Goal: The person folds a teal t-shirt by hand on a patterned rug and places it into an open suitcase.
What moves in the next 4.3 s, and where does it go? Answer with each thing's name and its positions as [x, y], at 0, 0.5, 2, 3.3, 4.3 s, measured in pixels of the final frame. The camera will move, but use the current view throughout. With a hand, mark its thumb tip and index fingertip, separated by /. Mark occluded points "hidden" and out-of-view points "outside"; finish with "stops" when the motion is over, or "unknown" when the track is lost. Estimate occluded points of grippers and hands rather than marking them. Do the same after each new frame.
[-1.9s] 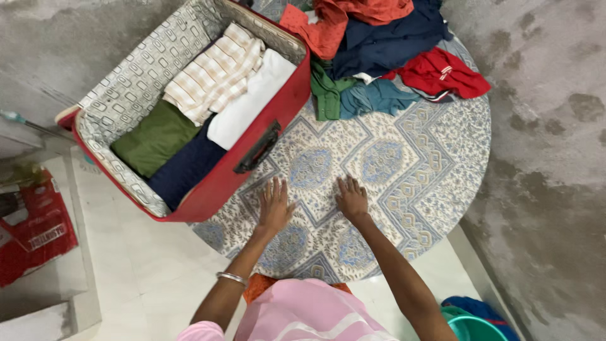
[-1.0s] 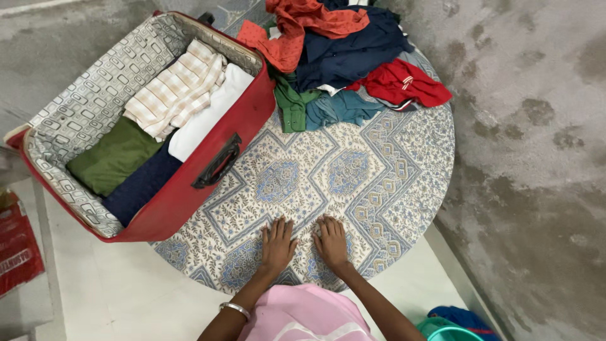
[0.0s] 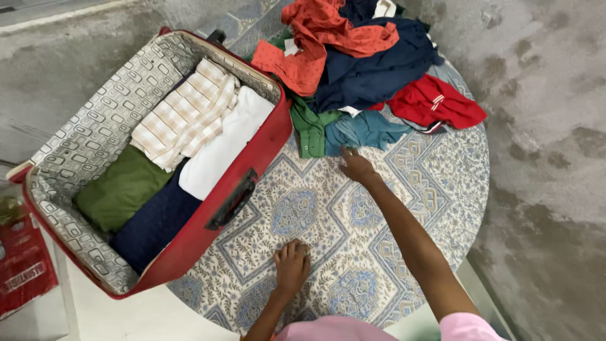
teal t-shirt: [363, 132] [367, 132] [335, 202] [307, 195] [332, 199]
left hand: [307, 257]/[306, 248] [310, 257]/[309, 248] [309, 243]/[294, 232] [224, 222]/[225, 221] [259, 218]/[258, 215]
right hand: [341, 167]/[343, 147] [351, 162]/[349, 148] [311, 291]/[307, 290] [366, 154]/[371, 157] [401, 171]/[407, 178]

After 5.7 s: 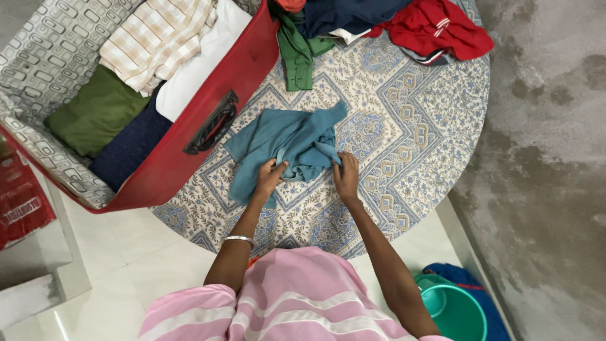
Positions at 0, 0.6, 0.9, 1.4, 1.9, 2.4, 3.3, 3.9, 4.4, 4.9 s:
teal t-shirt: [289, 142] [301, 141] [308, 141] [321, 174] [322, 183] [322, 171] [331, 112] [325, 126] [329, 113] [330, 116]
left hand: [287, 162]/[287, 163] [275, 155]/[280, 154] [281, 153]/[268, 134] [310, 196]/[309, 199] [306, 171]/[322, 146] [299, 123]/[298, 118] [320, 126]/[317, 107] [280, 138]/[283, 130] [318, 159]/[303, 162] [284, 155]/[287, 160]
right hand: [335, 161]/[338, 155] [395, 146]/[387, 146] [385, 147]/[404, 144] [340, 152]/[346, 140] [337, 159]/[346, 139] [354, 140]/[359, 130] [345, 109]/[354, 87] [347, 130]/[347, 117] [338, 140]/[354, 129] [337, 155]/[340, 156]

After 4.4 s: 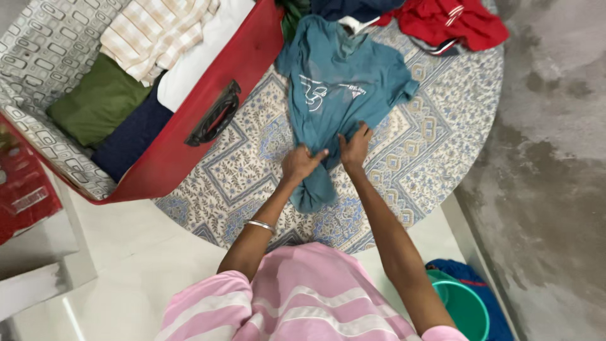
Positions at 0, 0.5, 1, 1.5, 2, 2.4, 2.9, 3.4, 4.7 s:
teal t-shirt: [333, 106] [335, 110] [328, 106] [331, 104] [326, 108] [328, 114] [321, 120] [326, 145] [320, 144]
left hand: [321, 154]/[306, 157] [287, 150]/[290, 154] [315, 165]/[286, 142] [292, 163]/[282, 145] [300, 172]/[282, 162] [269, 166]/[264, 159] [283, 186]/[277, 173] [262, 232]/[259, 220] [281, 90]/[269, 74]
right hand: [342, 135]/[359, 123] [341, 150]/[344, 150] [315, 155]/[342, 131] [323, 148]/[320, 145] [338, 158]/[337, 159] [329, 173]/[333, 175] [349, 187]/[357, 186] [378, 236]/[386, 237] [387, 96]/[391, 103]

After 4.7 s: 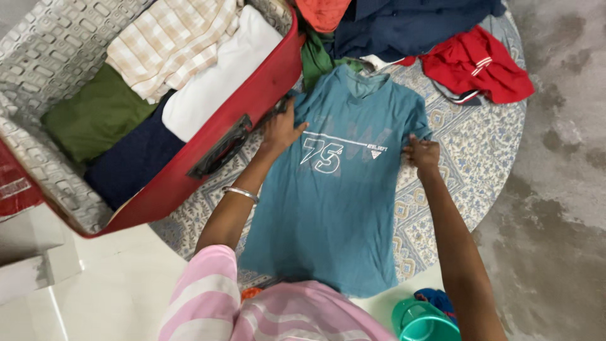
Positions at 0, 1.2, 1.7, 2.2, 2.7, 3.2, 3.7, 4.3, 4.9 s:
teal t-shirt: [336, 180] [343, 176] [347, 175] [351, 176] [332, 176] [334, 178] [338, 174] [344, 181] [339, 184]
left hand: [303, 122]/[291, 103] [318, 76]/[310, 61] [317, 68]/[317, 67] [341, 147]/[337, 129] [274, 192]/[264, 174] [267, 215]/[252, 205] [277, 216]/[260, 218] [265, 249]/[258, 242] [275, 200]/[261, 189]
right hand: [412, 136]/[415, 144] [443, 121]/[457, 118] [472, 117]/[489, 113] [407, 131]/[420, 110] [325, 198]/[340, 177] [364, 232]/[380, 216] [384, 227]/[392, 233] [398, 265]/[395, 264] [364, 205]/[359, 199]

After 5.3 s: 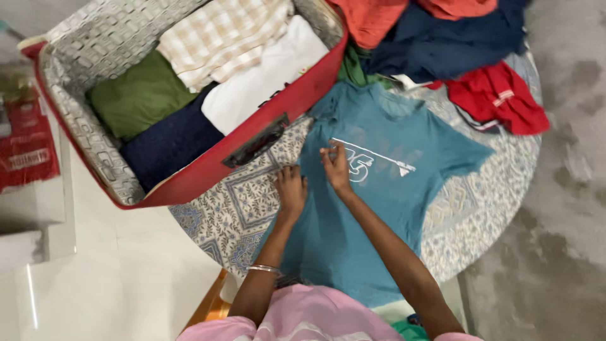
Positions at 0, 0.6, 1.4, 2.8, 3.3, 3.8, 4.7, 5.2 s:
teal t-shirt: [365, 191] [365, 190] [372, 192] [378, 196] [377, 195] [369, 194] [373, 190] [375, 191]
left hand: [306, 177]/[298, 167] [305, 177]/[300, 168] [333, 165]/[325, 140] [338, 176]/[330, 151] [339, 176]/[330, 150] [319, 194]/[307, 173] [283, 272]/[292, 255] [296, 279]/[292, 255]
right hand: [324, 149]/[330, 142] [348, 103]/[348, 107] [385, 114]/[388, 116] [369, 106]/[380, 101] [370, 94]/[377, 84] [357, 160]/[360, 128] [388, 143]/[385, 136] [393, 157]/[396, 140]

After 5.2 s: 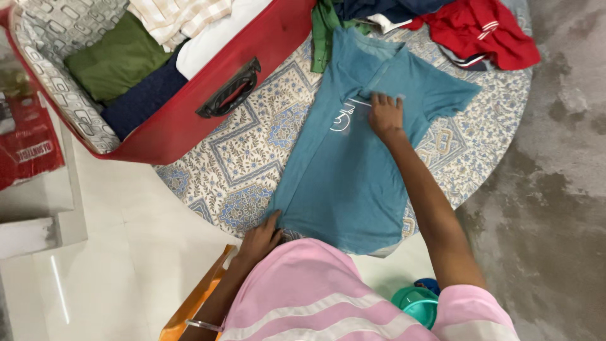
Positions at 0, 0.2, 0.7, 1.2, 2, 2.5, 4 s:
teal t-shirt: [355, 144] [361, 148] stops
left hand: [281, 231]/[277, 209] [284, 232]/[282, 211] [318, 211]/[322, 193] [332, 200]/[336, 184] [369, 139]/[369, 124] [389, 92]/[388, 79] [383, 79]/[375, 68]
right hand: [373, 110]/[375, 93] [387, 130]/[394, 111] [430, 153]/[438, 143] [445, 105]/[450, 114] [390, 126]/[406, 110] [401, 134]/[407, 129] [405, 132]/[408, 129]

